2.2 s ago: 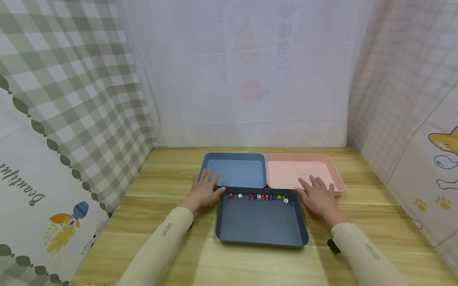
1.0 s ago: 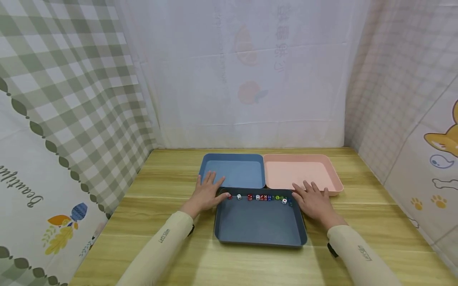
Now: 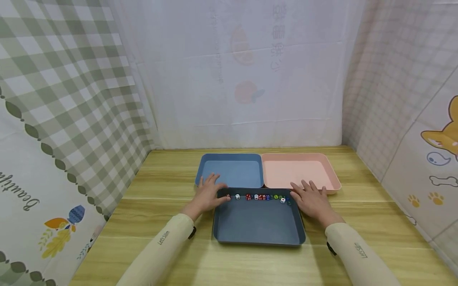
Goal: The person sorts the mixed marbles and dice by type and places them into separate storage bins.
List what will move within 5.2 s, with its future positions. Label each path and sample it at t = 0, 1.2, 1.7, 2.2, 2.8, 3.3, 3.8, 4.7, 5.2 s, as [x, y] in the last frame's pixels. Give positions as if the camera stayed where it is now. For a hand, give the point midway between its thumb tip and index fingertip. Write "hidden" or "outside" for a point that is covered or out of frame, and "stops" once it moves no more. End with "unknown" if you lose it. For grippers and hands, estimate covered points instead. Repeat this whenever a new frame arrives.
red die: [228, 195] [228, 195] [229, 197] [230, 196] [228, 186] [229, 173] [231, 168] [231, 173] [231, 173]
left hand: [233, 196] [232, 200] [233, 200] [234, 198] [232, 188] [233, 175] [235, 170] [233, 168] [233, 167]

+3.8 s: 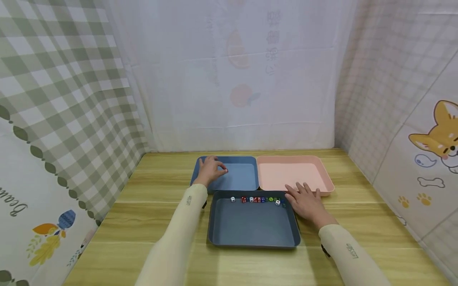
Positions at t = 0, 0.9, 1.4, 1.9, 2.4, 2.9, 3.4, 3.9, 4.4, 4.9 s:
left hand: [231, 172] [228, 171] [228, 170] [228, 169] [230, 173] [231, 180] [233, 192] [236, 199] [237, 201] [238, 203]

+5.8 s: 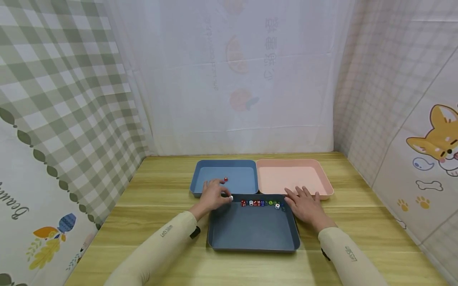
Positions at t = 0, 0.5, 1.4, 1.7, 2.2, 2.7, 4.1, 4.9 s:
white die: [231, 198] [226, 188] [218, 177] [220, 175] [221, 175] hidden hidden hidden
left hand: [235, 200] [230, 192] [222, 180] [224, 177] [225, 177] [226, 175] [232, 174] [236, 183]

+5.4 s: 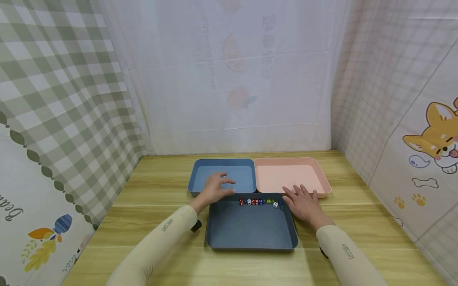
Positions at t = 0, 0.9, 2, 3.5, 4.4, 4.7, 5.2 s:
red die: [241, 203] [241, 203] [243, 205] [237, 197] [227, 180] [222, 174] [219, 178]
left hand: [239, 189] [246, 202] [246, 207] [241, 199] [231, 183] [225, 178] [223, 180]

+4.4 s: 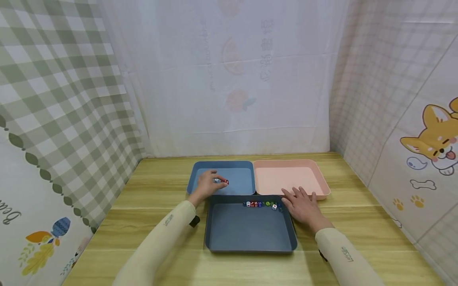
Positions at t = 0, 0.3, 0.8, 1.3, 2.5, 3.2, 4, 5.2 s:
left hand: [230, 185] [224, 180] [222, 182] [224, 179] [223, 189] [221, 206] [218, 209] unknown

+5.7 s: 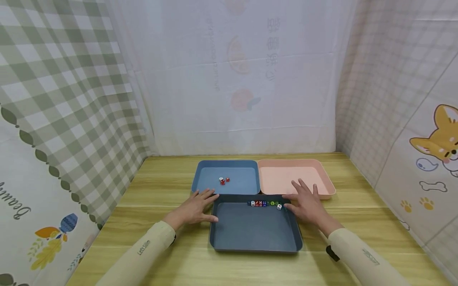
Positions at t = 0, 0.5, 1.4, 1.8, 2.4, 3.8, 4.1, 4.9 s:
clear glass marble: [286, 210] [286, 210] [283, 204] [285, 189] [289, 174] [261, 171] stops
right hand: [290, 203] [291, 212] [289, 207] [291, 191] [295, 175] [293, 179] [291, 180] [285, 187]

